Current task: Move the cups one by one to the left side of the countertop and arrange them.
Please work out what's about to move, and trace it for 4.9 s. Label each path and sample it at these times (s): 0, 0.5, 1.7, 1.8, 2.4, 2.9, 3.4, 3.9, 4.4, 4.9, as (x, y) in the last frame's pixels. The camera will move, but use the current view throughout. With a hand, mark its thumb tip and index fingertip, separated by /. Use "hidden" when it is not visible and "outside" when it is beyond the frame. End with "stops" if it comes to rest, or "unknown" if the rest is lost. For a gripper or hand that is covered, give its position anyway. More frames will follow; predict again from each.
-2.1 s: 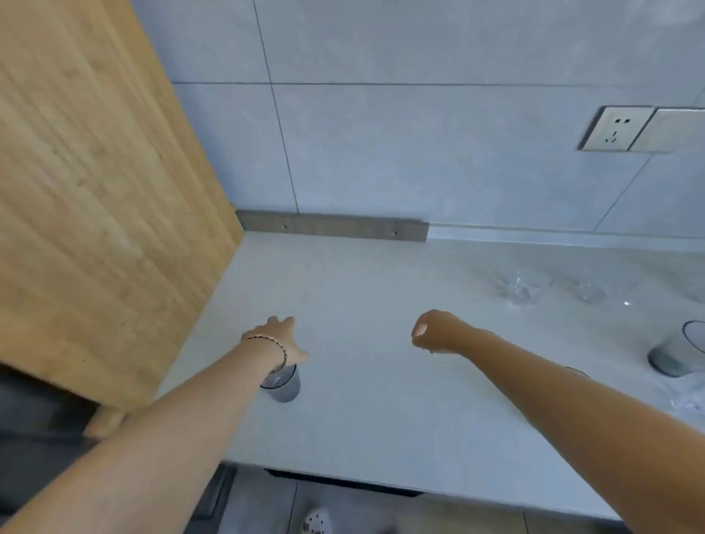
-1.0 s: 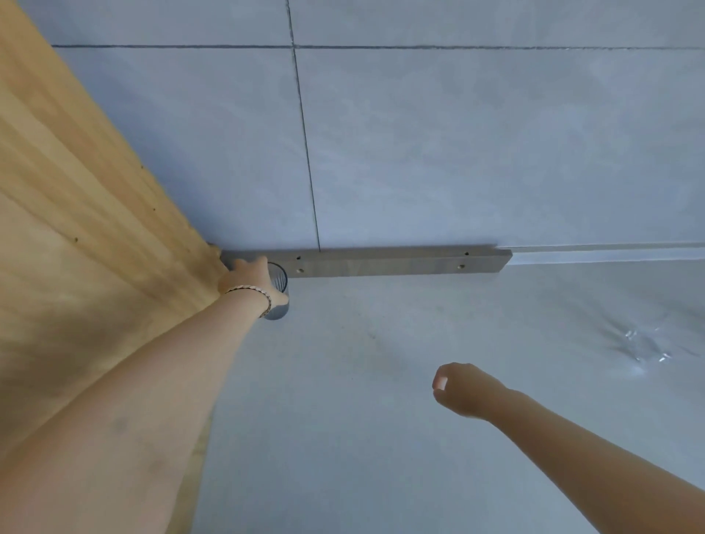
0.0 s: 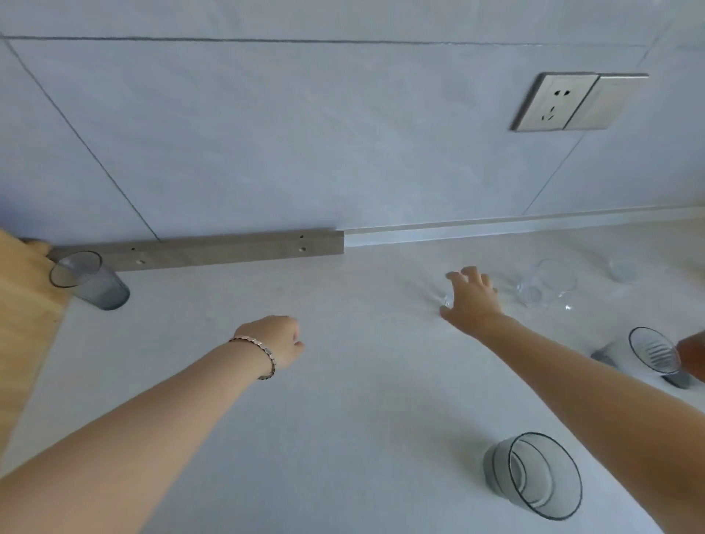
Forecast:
clear glass mug: (455, 294) (449, 304) (163, 277) stops
wide smoky glass tumbler: (531, 475) (531, 475) (531, 475) (531, 475) (531, 475) (533, 475) (324, 350) (233, 267) (241, 267) (241, 267)
left hand: (295, 335)/(294, 340) (250, 361)/(252, 368) (78, 359)/(65, 365) (83, 362)/(67, 364) (316, 400)/(317, 407) (329, 448)/(330, 458) (202, 405)/(206, 410) (156, 354)/(160, 359) (207, 361)/(204, 364) (387, 350)/(391, 358)
right hand: (441, 305)/(446, 273) (457, 320)/(443, 279) (170, 297)/(168, 246) (188, 317)/(190, 277) (486, 422)/(491, 392) (515, 505)/(503, 415) (313, 373)/(325, 307) (219, 282)/(239, 242) (311, 351)/(319, 331) (526, 295)/(530, 270)

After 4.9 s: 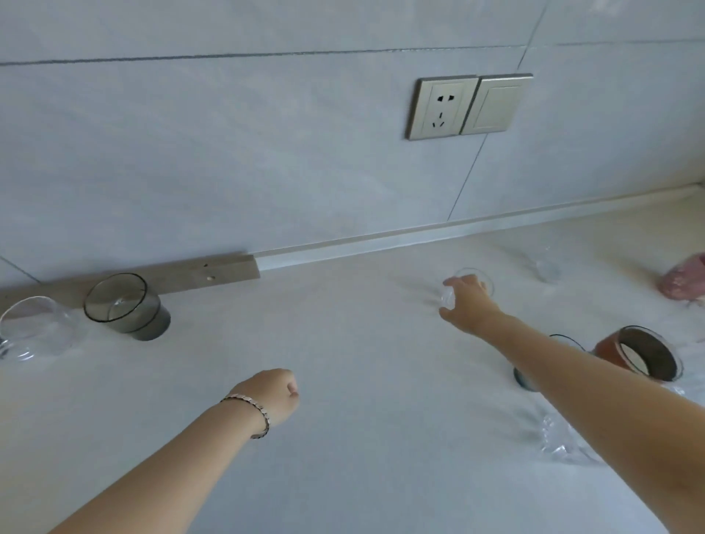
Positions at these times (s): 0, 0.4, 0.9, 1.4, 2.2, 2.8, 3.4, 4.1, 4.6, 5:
clear glass mug: (467, 287) (460, 290) (325, 319) (225, 289) (227, 296) stops
clear glass mug: (566, 437) (566, 437) (566, 437) (566, 437) (566, 437) (570, 436) (316, 459) outside outside outside
left hand: (289, 387)/(292, 396) (308, 377)/(311, 384) (171, 406)/(175, 413) (67, 413)/(70, 417) (253, 426)/(254, 432) (323, 497)/(325, 507) outside outside outside (92, 466)/(83, 479)
right hand: (440, 310)/(445, 282) (451, 304)/(472, 272) (313, 345)/(328, 291) (210, 312)/(229, 267) (409, 422)/(407, 402) (580, 469)/(568, 400) (306, 503)/(305, 418) outside outside (243, 452)/(255, 432)

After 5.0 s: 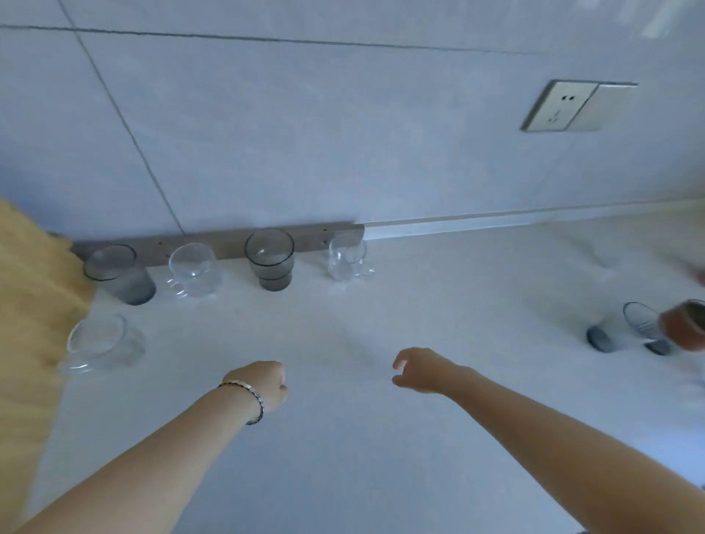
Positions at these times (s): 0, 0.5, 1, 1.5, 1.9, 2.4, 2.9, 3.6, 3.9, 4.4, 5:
gray ribbed tumbler: (624, 327) (624, 327) (607, 324) (420, 343) (240, 337) (198, 317) stops
smoky glass with orange band: (680, 327) (680, 327) (680, 327) (680, 327) (680, 327) (680, 327) (680, 327) (674, 328) (667, 328) (573, 337) (343, 329)
left hand: (276, 379)/(276, 386) (482, 352)/(486, 358) (460, 355)/(471, 362) (307, 400)/(312, 406) (152, 443)/(152, 449) (144, 438)/(135, 445) (293, 382)/(293, 391) (539, 363)/(548, 371) (532, 359)/(544, 367) (458, 371)/(459, 379) (252, 421)/(258, 424)
right hand: (395, 377)/(393, 366) (627, 322)/(634, 295) (611, 335)/(611, 298) (424, 365)/(412, 308) (231, 359)/(242, 305) (187, 337)/(203, 280) (412, 381)/(410, 369) (684, 323)/outside (681, 326)/outside (597, 352)/(591, 302) (341, 352)/(339, 293)

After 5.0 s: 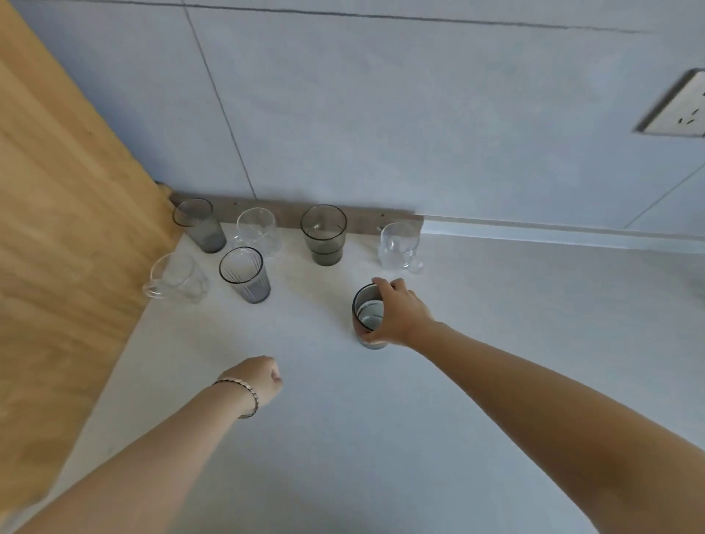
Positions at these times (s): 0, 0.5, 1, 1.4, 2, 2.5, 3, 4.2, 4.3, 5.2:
smoky glass with orange band: (371, 315) (318, 276) stops
wide clear glass mug: outside outside outside outside outside (605, 390) (420, 296) (398, 292) stops
left hand: (269, 377)/(270, 379) (254, 371)/(252, 377) (407, 364)/(409, 372) (619, 421)/(618, 426) (611, 436)/(627, 450) (467, 413)/(468, 421) (329, 375)/(333, 382) (562, 382)/(570, 392) (589, 388)/(595, 397) (576, 399)/(579, 406)
right hand: (360, 336)/(373, 279) (300, 288)/(337, 244) (536, 374)/(530, 366) outside outside (632, 424)/(633, 368) (414, 317)/(434, 276) outside outside outside

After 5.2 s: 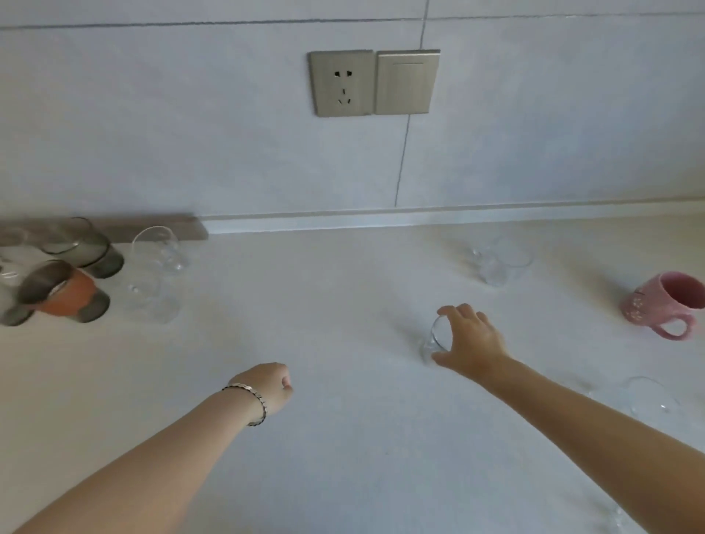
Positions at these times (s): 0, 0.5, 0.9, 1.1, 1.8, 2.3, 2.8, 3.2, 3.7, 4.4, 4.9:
clear glass with red print: (439, 339) (178, 387) (1, 406) outside outside stops
clear glass mug: outside outside outside outside outside outside outside outside outside (397, 506) (20, 505)
left hand: (284, 378)/(287, 384) outside outside outside outside outside outside (430, 495)/(432, 508) (470, 412)/(470, 421) (230, 506)/(231, 513) outside
right hand: (430, 349)/(438, 308) (133, 426)/(149, 367) outside outside outside (42, 499)/(92, 471) outside outside outside outside/(409, 457) outside/(11, 460)

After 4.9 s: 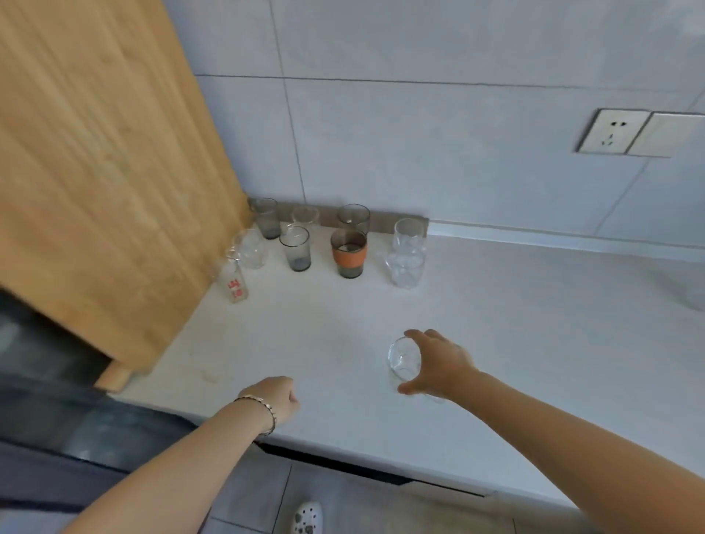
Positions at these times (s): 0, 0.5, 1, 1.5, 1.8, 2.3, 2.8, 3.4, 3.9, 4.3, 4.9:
clear glass mug: (405, 361) (279, 293) (276, 282) stops
clear glass cup: outside outside outside outside outside outside outside outside (555, 360) (364, 295) (333, 287)
left hand: (289, 395)/(292, 403) (197, 332)/(195, 338) (199, 331)/(194, 333) (346, 321)/(342, 324) (495, 356)/(498, 365) (704, 423)/outside (696, 366)/outside (653, 365)/(662, 368) (460, 356)/(464, 362) (298, 324)/(298, 327) (295, 323)/(296, 327)
right hand: (397, 387)/(402, 330) (261, 306)/(283, 272) (262, 292)/(286, 262) (418, 358)/(432, 356) (643, 443)/(649, 440) outside outside outside (565, 379)/(556, 328) (358, 309)/(366, 272) (345, 309)/(356, 272)

